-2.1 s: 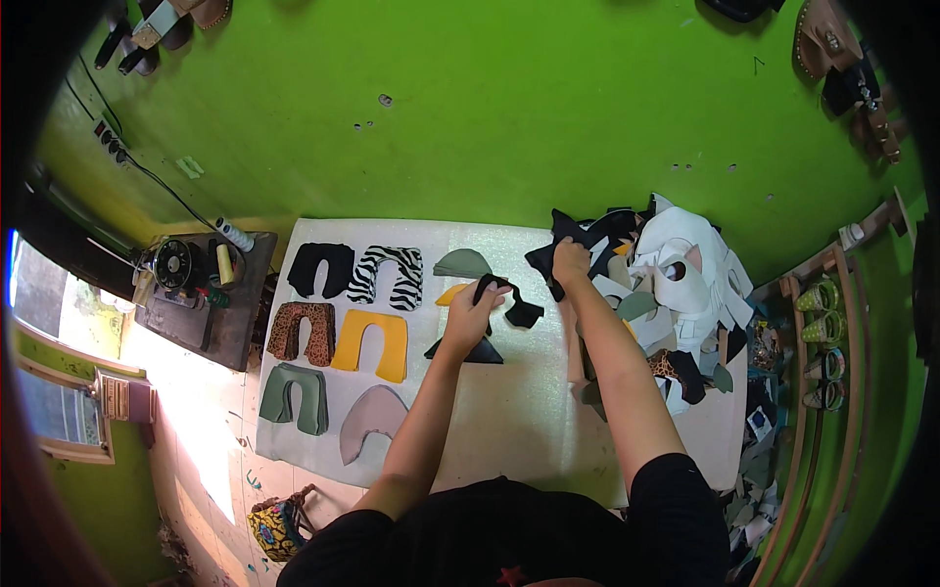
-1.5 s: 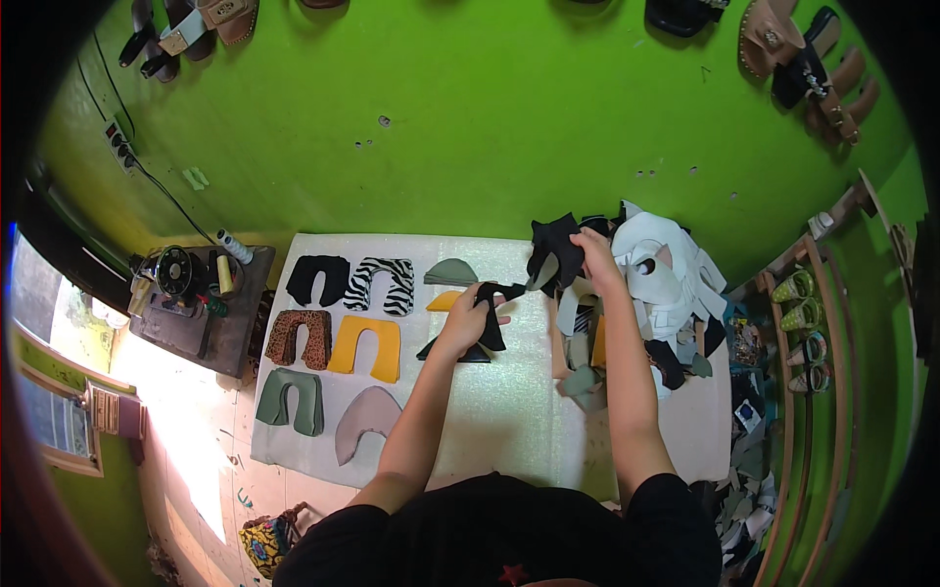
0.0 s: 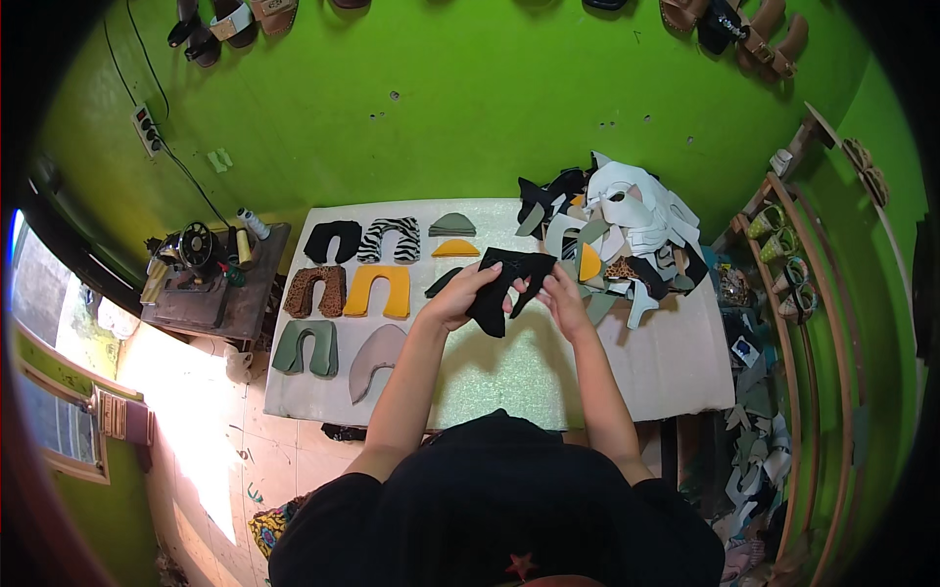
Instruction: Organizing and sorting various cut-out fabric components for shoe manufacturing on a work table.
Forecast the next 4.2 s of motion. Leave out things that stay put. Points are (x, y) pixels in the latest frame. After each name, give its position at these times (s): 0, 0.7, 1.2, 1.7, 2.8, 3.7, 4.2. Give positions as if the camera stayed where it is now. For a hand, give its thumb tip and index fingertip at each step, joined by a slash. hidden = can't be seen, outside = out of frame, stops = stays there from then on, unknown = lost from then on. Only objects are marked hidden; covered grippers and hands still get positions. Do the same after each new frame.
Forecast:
black U-shaped fabric piece: (492, 298) (440, 319) (411, 346) (395, 352) (363, 286) (337, 237) (340, 234)
black U-shaped fabric piece: (515, 269) (464, 291) (427, 307) (409, 318) (355, 278) (335, 232) (336, 229)
left hand: (497, 264)/(516, 273) (442, 304)/(440, 287) (375, 324)/(431, 314) (408, 334)/(423, 335) (344, 306)/(350, 288) (319, 249)/(313, 242) (331, 254)/(337, 239)
right hand: (545, 273)/(540, 262) (491, 285)/(504, 285) (448, 299)/(469, 292) (421, 315)/(429, 312) (389, 285)/(391, 286) (356, 238)/(360, 230) (349, 259)/(348, 243)

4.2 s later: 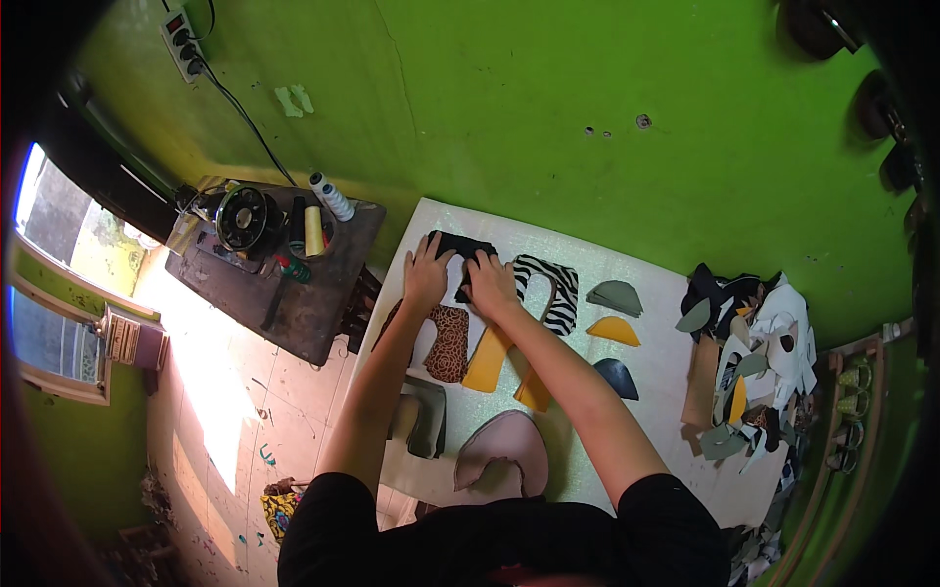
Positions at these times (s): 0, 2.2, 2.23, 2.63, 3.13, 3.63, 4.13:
dusty pink curved fabric piece: hidden (806, 348) (806, 348) (806, 348) (821, 353) (786, 389) (765, 356)
left hand: (442, 269)/(452, 250) (701, 443)/(714, 426) (704, 443)/(717, 426) (698, 442)/(714, 421) (744, 418)/(756, 395) (786, 383)/(781, 370) (759, 357)/(763, 341)
right hand: (469, 288)/(471, 265) (750, 429)/(759, 421) (755, 423)/(765, 414) (769, 364)/(786, 345) (826, 344)/(833, 336) (807, 349)/(803, 342) (785, 319)/(789, 324)

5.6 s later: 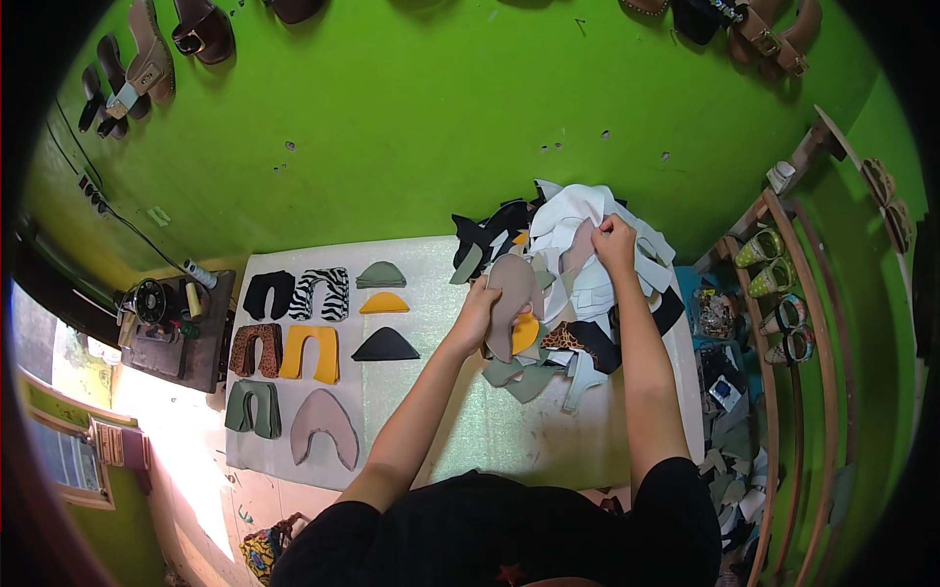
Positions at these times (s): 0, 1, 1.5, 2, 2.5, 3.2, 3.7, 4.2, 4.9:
dusty pink curved fabric piece: (511, 285) (499, 261) (471, 322) hidden hidden hidden hidden hidden hidden
dusty pink curved fabric piece: (582, 241) (489, 330) (469, 349) (421, 367) (370, 369) (334, 376) (286, 351) (268, 362) (285, 382)
left hand: (498, 288)/(509, 282) (473, 289)/(497, 283) (438, 324)/(476, 317) (396, 360)/(433, 352) (340, 376)/(383, 356) (309, 373)/(357, 356) (285, 358)/(322, 333) (271, 355)/(309, 326) (275, 370)/(312, 357)
right hand: (601, 228)/(605, 228) (504, 317)/(501, 310) (459, 397)/(460, 393) (480, 356)/(481, 337) (427, 348)/(438, 337) (398, 360)/(409, 354) (356, 411)/(363, 406) (330, 414)/(332, 407) (357, 390)/(368, 378)

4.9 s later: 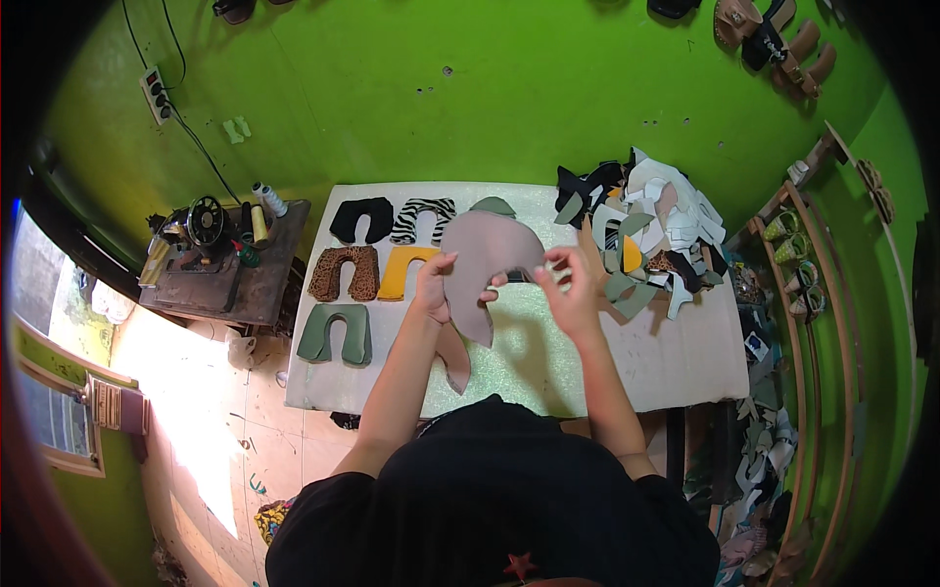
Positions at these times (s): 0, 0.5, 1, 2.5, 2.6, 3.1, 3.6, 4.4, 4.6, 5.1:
dusty pink curved fabric piece: (488, 247) (469, 307) (431, 323) (430, 331) (430, 331) (434, 328) (422, 336) stops
dusty pink curved fabric piece: (667, 201) (667, 201) (667, 201) (667, 201) (667, 201) (667, 201) (667, 201) (663, 204) (668, 193) (691, 223)
left hand: (446, 249)/(489, 241) (445, 276)/(475, 300) (406, 340)/(411, 333) (418, 360)/(411, 334) (418, 359)/(412, 334) (447, 344)/(432, 318) (592, 301)/(586, 299) (644, 252)/(647, 234) (645, 251)/(648, 231) (680, 214)/(673, 178)
right hand: (537, 270)/(545, 262) (490, 319)/(486, 313) (452, 336)/(459, 324) (447, 373)/(466, 341) (447, 373)/(465, 339) (493, 349)/(505, 337) (642, 277)/(642, 279) (671, 204)/(671, 209) (686, 190)/(684, 196) (677, 193)/(675, 193)

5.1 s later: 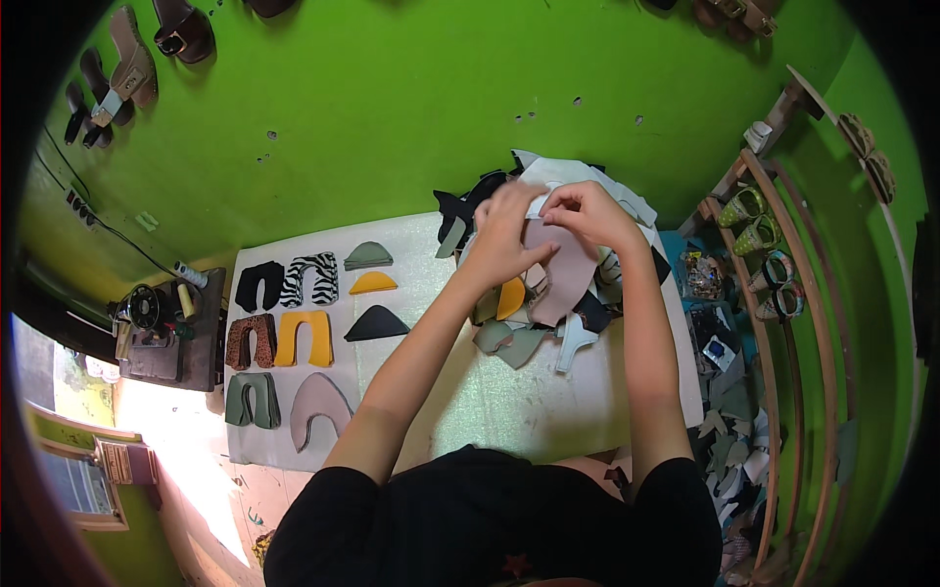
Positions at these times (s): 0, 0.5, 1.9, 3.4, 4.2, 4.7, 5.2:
dusty pink curved fabric piece: (566, 258) (514, 252) (479, 229) hidden hidden hidden hidden
dusty pink curved fabric piece: hidden hidden (472, 254) (344, 337) (311, 338) (305, 335) (314, 378)
left hand: (554, 245)/(540, 197) (515, 231)/(511, 230) (449, 246)/(479, 237) (299, 314)/(367, 302) (265, 321)/(328, 308) (264, 321)/(319, 309) (318, 349)/(348, 347)
right hand: (550, 214)/(549, 214) (592, 192)/(607, 198) (479, 276)/(473, 262) (422, 315)/(436, 306) (403, 311)/(417, 292) (397, 317)/(401, 302) (335, 351)/(338, 327)

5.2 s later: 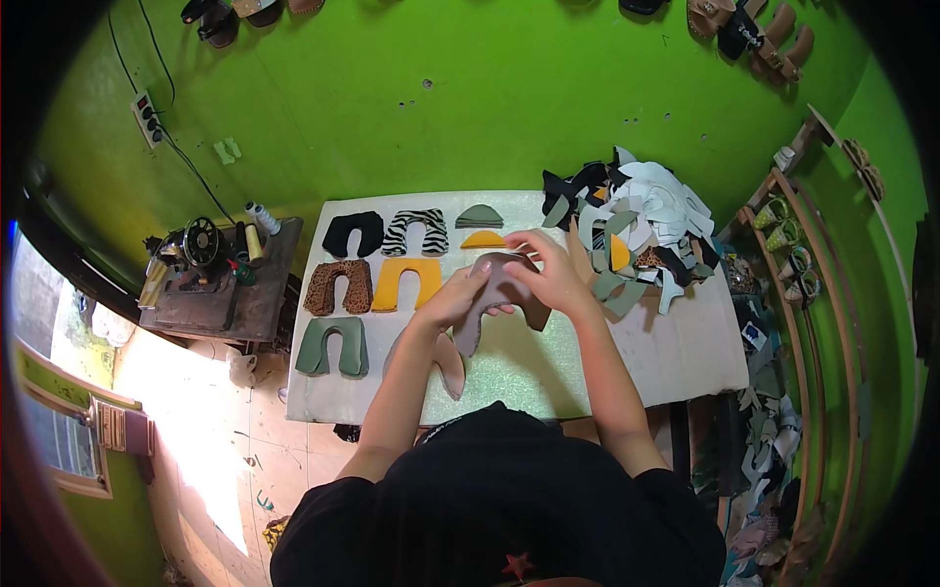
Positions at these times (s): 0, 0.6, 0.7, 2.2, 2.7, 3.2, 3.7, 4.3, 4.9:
dusty pink curved fabric piece: (496, 280) (458, 318) (455, 319) (422, 340) stops
sage green fabric piece: (624, 298) (624, 298) (624, 298) (624, 298) (624, 298) (624, 298) (624, 298) (618, 292) (618, 268)
left hand: (487, 263)/(507, 269) (445, 290)/(477, 298) (440, 289)/(472, 296) (395, 362)/(393, 349) (402, 365)/(397, 346) (428, 369)/(421, 346) (544, 310)/(536, 292) (580, 244)/(565, 232) (577, 230)/(570, 234)
right hand: (513, 261)/(515, 242) (466, 280)/(469, 275) (462, 281)/(467, 273) (456, 357)/(462, 343) (452, 365)/(458, 342) (455, 374)/(453, 348) (581, 311)/(584, 298) (612, 293)/(616, 276) (624, 260)/(628, 253)

